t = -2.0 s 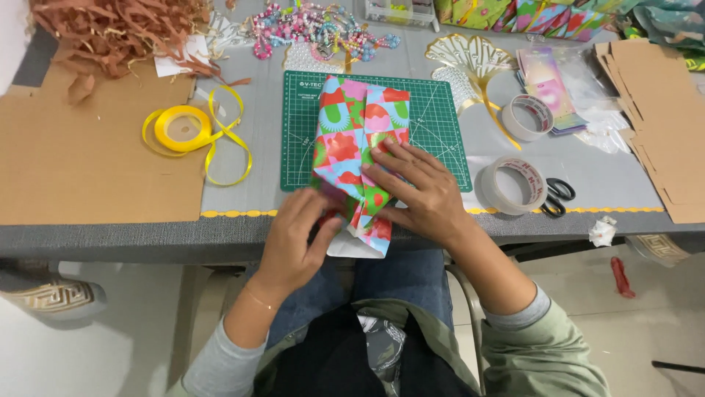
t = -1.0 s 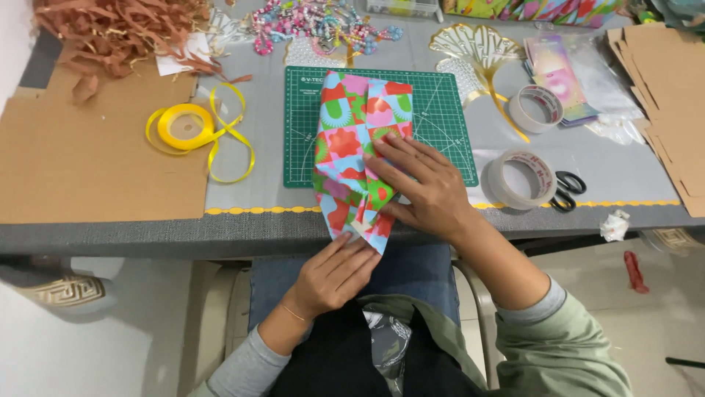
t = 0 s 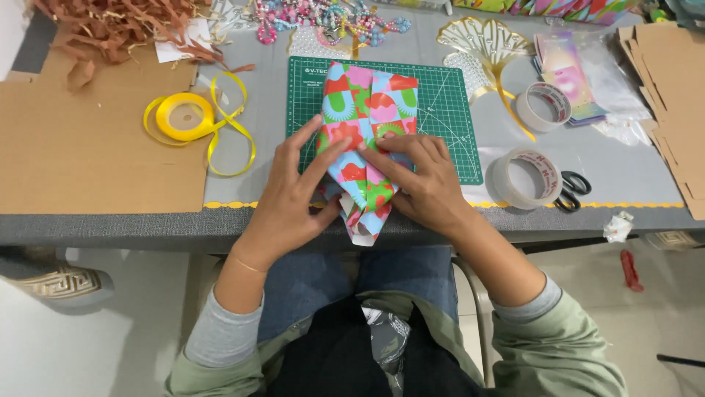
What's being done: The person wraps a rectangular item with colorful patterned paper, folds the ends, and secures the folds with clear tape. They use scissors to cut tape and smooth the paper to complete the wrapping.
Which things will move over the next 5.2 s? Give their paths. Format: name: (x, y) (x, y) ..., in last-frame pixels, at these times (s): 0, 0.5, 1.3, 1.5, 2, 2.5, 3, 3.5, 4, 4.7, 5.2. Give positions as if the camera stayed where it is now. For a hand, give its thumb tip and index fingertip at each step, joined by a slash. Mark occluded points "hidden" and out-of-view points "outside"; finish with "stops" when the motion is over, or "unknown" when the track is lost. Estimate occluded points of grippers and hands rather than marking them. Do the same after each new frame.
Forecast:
left hand: (338, 199)/(352, 138) (325, 195)/(365, 152) (371, 150)/(387, 147) (369, 155)/(391, 156) (371, 201)/(385, 182) (387, 223)/(380, 217) (376, 241)/(371, 232) (377, 230)/(369, 226) (384, 227)/(371, 229) (388, 284)/(373, 245) (364, 247)/(367, 244)
right hand: (369, 181)/(365, 154) (375, 200)/(392, 139) (376, 223)/(388, 204) (379, 225)/(383, 204) (372, 225)/(385, 221) (372, 236)/(385, 213) (390, 207)/(367, 183) (390, 161)/(359, 124) (374, 222)/(360, 171) (370, 220)/(355, 172) (365, 214)/(351, 171)

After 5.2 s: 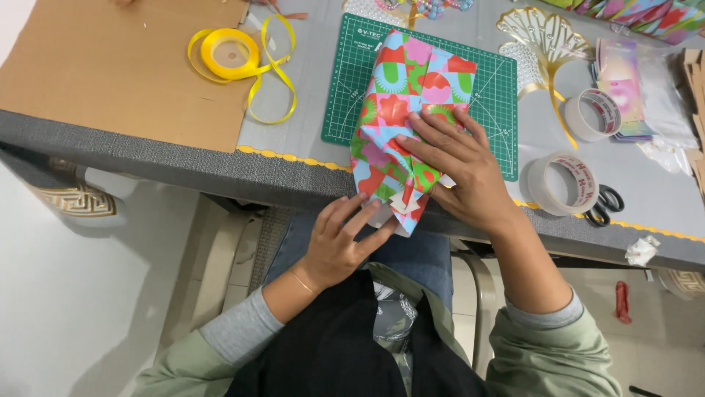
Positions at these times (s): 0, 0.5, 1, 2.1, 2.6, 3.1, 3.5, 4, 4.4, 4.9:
box wrapped in colorful patterned paper: (412, 118) (416, 117) (415, 116) (422, 112) (427, 111) (430, 110) (436, 111) (444, 108) (446, 110) (445, 116)
left hand: (390, 222)/(395, 218) (387, 224)/(386, 219) (395, 228)/(412, 226) (383, 139)/(404, 118) (398, 163)/(419, 99) (409, 158)/(437, 119) (414, 168)/(441, 116) (399, 160)/(421, 131) (391, 166)/(409, 137) (416, 170)/(411, 161)
right hand: (402, 187)/(397, 140) (396, 156)/(400, 131) (395, 162)/(405, 130) (404, 187)/(375, 171) (402, 194)/(388, 175) (382, 231)/(390, 199) (394, 212)/(388, 205) (413, 166)/(411, 172) (427, 153)/(423, 154) (431, 158)/(445, 159)

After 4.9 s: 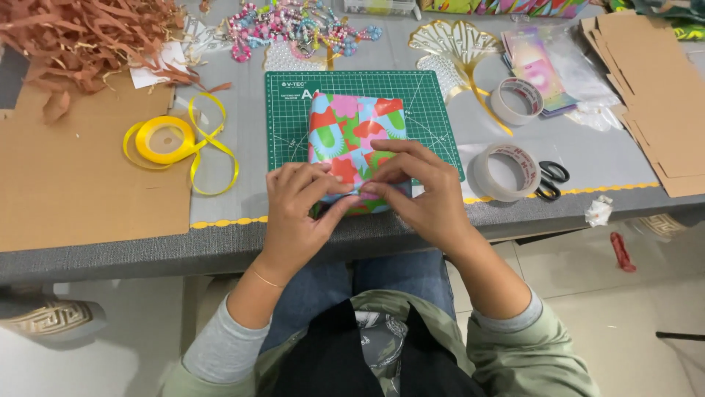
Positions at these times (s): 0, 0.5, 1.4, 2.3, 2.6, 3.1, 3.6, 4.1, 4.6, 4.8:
box wrapped in colorful patterned paper: (357, 149) (364, 141) (376, 133) (366, 147) stops
large clear tape roll: (504, 172) (504, 172) (504, 172) (488, 255) (468, 260) (455, 267) (450, 267) (450, 270) (448, 274) (444, 261)
left hand: (356, 197)/(349, 191) (358, 190)/(361, 181) (381, 179)/(369, 170) (456, 289)/(457, 223) (454, 268)/(462, 262) (439, 263)/(433, 274) (433, 267)/(435, 278) (436, 273)/(435, 284) (433, 280)/(440, 280) (453, 289)/(453, 283)
right hand: (364, 184)/(375, 183) (372, 184)/(370, 182) (577, 201)/(574, 183) (550, 257)/(516, 256) (529, 272)/(491, 253) (511, 282)/(489, 267) (498, 274)/(476, 258) (500, 266)/(483, 256) (498, 269)/(484, 260) (487, 255)/(472, 244)

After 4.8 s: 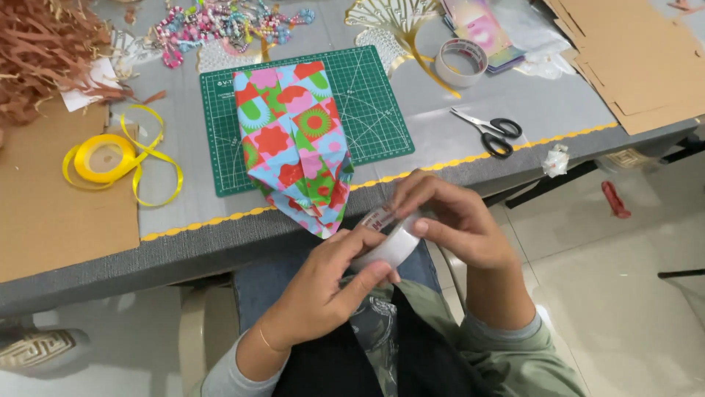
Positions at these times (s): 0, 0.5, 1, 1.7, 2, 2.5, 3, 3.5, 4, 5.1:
large clear tape roll: (386, 239) (368, 235) (370, 242) (360, 243) (360, 243) (353, 240) (361, 242) (388, 272) (432, 232) (422, 190)
left hand: (386, 265)/(391, 259) (407, 275)/(395, 256) (405, 286)/(394, 267) (400, 283)/(389, 263) (401, 280)/(391, 261) (398, 269)/(389, 256) (395, 277)/(390, 264) (401, 287)/(394, 275) (446, 230)/(430, 238) (437, 151)/(430, 151)
right hand: (416, 226)/(403, 219) (412, 260)/(421, 257) (416, 261)/(424, 253) (412, 261)/(419, 254) (414, 262)/(420, 252) (404, 256)/(413, 255) (420, 249)/(424, 257) (432, 272)/(423, 269) (477, 218)/(477, 232) (435, 194)/(458, 151)

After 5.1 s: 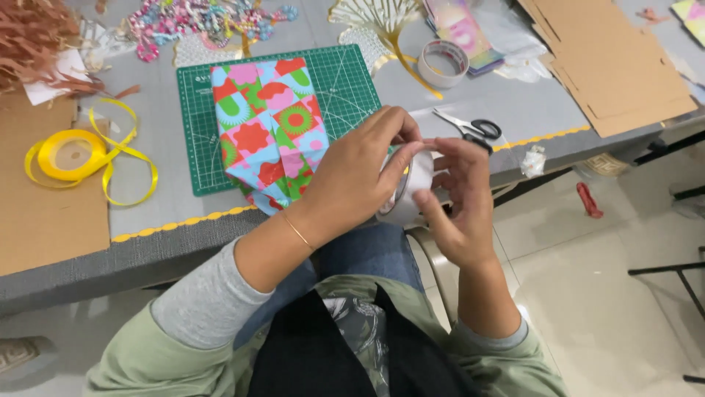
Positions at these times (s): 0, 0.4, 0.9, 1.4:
large clear tape roll: (404, 185) (400, 171) (394, 175) (392, 171)
left hand: (419, 146)/(412, 146) (408, 142)/(403, 143) (408, 162)/(401, 139) (412, 165)/(393, 140)
right hand: (418, 189)/(440, 146) (389, 187)/(441, 118) (405, 196)/(440, 113) (483, 150)/(479, 134)

